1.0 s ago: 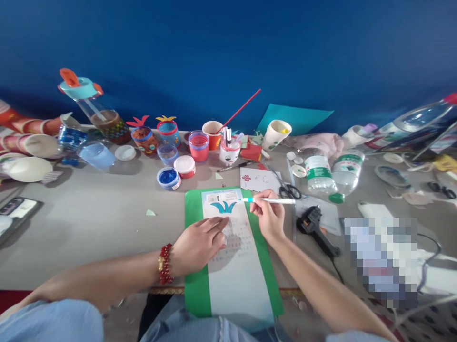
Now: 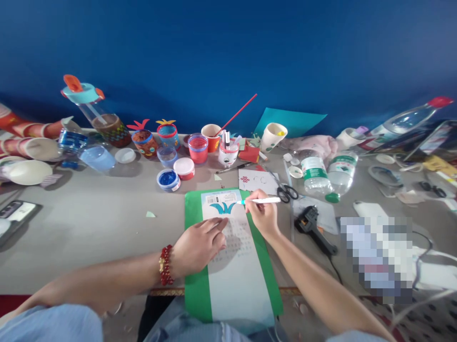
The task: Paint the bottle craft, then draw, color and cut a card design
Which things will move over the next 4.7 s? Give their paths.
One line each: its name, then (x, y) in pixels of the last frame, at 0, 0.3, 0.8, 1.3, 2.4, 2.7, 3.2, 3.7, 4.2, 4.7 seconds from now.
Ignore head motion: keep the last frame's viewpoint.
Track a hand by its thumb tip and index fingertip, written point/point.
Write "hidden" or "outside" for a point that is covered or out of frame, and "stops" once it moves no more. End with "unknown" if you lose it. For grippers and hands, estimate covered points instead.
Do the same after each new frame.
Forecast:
white marker with teal band: (261, 200) (261, 201) (260, 201) (260, 201) (261, 201) (262, 201) (268, 200) (286, 202) (273, 236) (271, 247)
small marker cap: hidden hidden hidden hidden hidden hidden hidden hidden (222, 246) (229, 252)
left hand: (223, 244)/(220, 237) (223, 245)/(220, 236) (223, 244)/(220, 237) (223, 244)/(220, 237) (223, 244)/(220, 237) (223, 245)/(220, 236) (223, 243)/(222, 236) (222, 237)/(221, 234) (225, 250)/(220, 257) (234, 258)/(227, 266)
right hand: (249, 202)/(250, 207) (248, 202)/(249, 208) (248, 202)/(249, 207) (248, 202)/(249, 207) (249, 202)/(250, 208) (249, 202)/(251, 208) (253, 199)/(254, 202) (270, 201)/(272, 206) (259, 237)/(259, 240) (256, 247)/(256, 252)

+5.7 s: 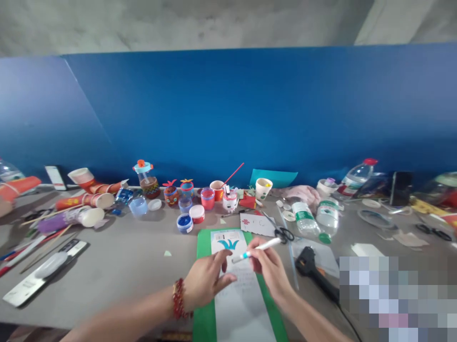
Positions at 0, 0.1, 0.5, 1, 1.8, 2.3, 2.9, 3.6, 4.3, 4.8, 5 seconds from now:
white marker with teal band: (258, 250) (276, 229) (272, 217) (269, 207) stops
small marker cap: (237, 259) (248, 226) hidden hidden hidden hidden hidden hidden hidden hidden hidden
long white printed card sheet: (239, 288) (239, 288) (239, 288) (239, 288) (239, 288) (239, 294) (239, 294) (240, 288) (225, 268) (214, 260) (211, 256)
black-handled scissors: (278, 231) (278, 231) (278, 231) (278, 231) (278, 231) (278, 231) (278, 231) (278, 231) (279, 230) (283, 218) (284, 234)
left hand: (235, 275)/(233, 259) (230, 279)/(230, 263) (226, 281)/(222, 287) (229, 297)/(225, 286) (233, 304)/(231, 278) (234, 305)/(232, 277) (233, 306)/(231, 278) (220, 253)/(217, 242) (210, 242)/(213, 232) (206, 237)/(212, 228) (207, 233)/(212, 227)
right hand: (252, 243)/(254, 251) (265, 227)/(264, 230) (275, 209)/(271, 209) (257, 242)/(256, 240) (251, 255)/(249, 245) (245, 253)/(243, 248) (246, 246)/(247, 242) (249, 249)/(252, 252) (284, 234)/(288, 230) (286, 229)/(287, 229) (285, 244)/(281, 243)

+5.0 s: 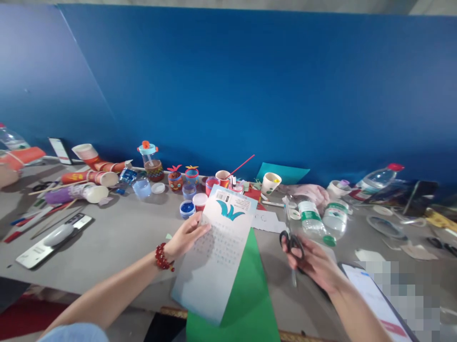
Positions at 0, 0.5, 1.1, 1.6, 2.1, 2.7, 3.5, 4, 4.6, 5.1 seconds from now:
long white printed card sheet: (215, 250) (214, 251) (219, 260) (218, 261) (218, 261) (219, 266) (219, 271) (220, 275) (221, 278) (223, 281)
black-handled scissors: (290, 235) (273, 269) (268, 268) (269, 268) (268, 267) (268, 267) (266, 267) stops
left hand: (210, 225)/(216, 219) (213, 225)/(217, 218) (219, 228)/(223, 224) (219, 228)/(224, 221) (218, 228)/(223, 224) (218, 232)/(218, 232) (218, 237)/(221, 236) (220, 243)/(227, 234) (220, 244)/(228, 236) (222, 247)/(230, 239)
right hand: (291, 246)/(285, 243) (272, 280)/(279, 279) (273, 283)/(280, 280) (274, 285)/(286, 279) (265, 281)/(288, 279) (264, 282)/(287, 279) (263, 282)/(285, 277) (260, 282)/(283, 276) (259, 283)/(280, 274) (261, 280)/(279, 283)

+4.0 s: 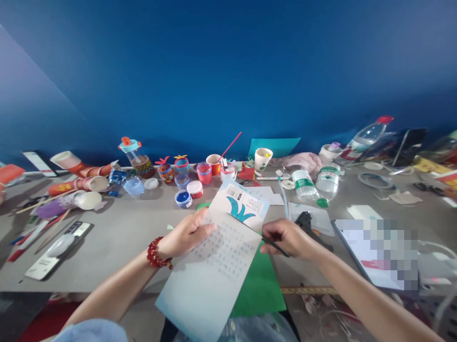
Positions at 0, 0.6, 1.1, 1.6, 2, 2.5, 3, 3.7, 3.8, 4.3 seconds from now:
long white printed card sheet: (214, 254) (214, 256) (216, 257) (216, 260) (215, 260) (217, 258) (217, 257) (216, 252) (215, 253) (210, 238)
black-handled scissors: (263, 237) (261, 238) (260, 238) (258, 238) (254, 235) (256, 234) (257, 233) (252, 225) (249, 223) (260, 217)
left hand: (215, 224)/(222, 215) (214, 226)/(223, 217) (216, 228)/(224, 219) (216, 231)/(225, 219) (217, 232)/(227, 220) (220, 229)/(226, 225) (221, 227)/(227, 222) (227, 219)/(232, 215) (226, 218)/(231, 214) (206, 202)/(206, 202)
right hand: (257, 251)/(279, 242) (256, 253)/(276, 242) (259, 250)/(276, 249) (254, 249)/(257, 249) (249, 245)/(251, 243) (247, 243)/(244, 234) (248, 237)/(238, 216) (242, 224)/(236, 211) (240, 221)/(238, 217) (254, 218)/(260, 229)

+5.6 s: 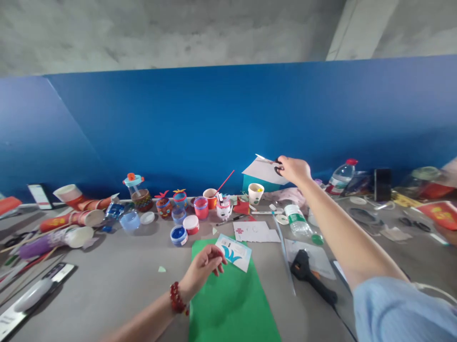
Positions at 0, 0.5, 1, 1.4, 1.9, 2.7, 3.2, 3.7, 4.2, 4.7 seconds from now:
long white printed card sheet: (265, 171) (245, 186) stops
small card piece with teal leaf drawing: (234, 253) (234, 253) (234, 253) (232, 251) (233, 253) (230, 261) (220, 245) (219, 247) (217, 226) (221, 226)
black-handled scissors: (275, 164) (258, 169) (252, 240) (251, 247) (243, 236) (239, 231) (260, 237) (258, 234) (241, 258) (241, 257)
left hand: (223, 256)/(221, 258) (225, 256)/(223, 260) (221, 274)/(225, 270) (231, 301)/(238, 277) (219, 273)/(221, 254) (220, 266)/(217, 263) (212, 256)/(212, 250) (221, 237)/(215, 243) (214, 223)/(208, 229) (217, 227)/(213, 231)
right hand: (278, 169)/(278, 164) (262, 175)/(261, 169) (247, 243)/(249, 238) (253, 257)/(255, 246) (244, 246)/(246, 242) (234, 243)/(237, 236) (244, 245)/(250, 241) (244, 243)/(247, 241) (237, 267)/(239, 275) (237, 265)/(244, 275)

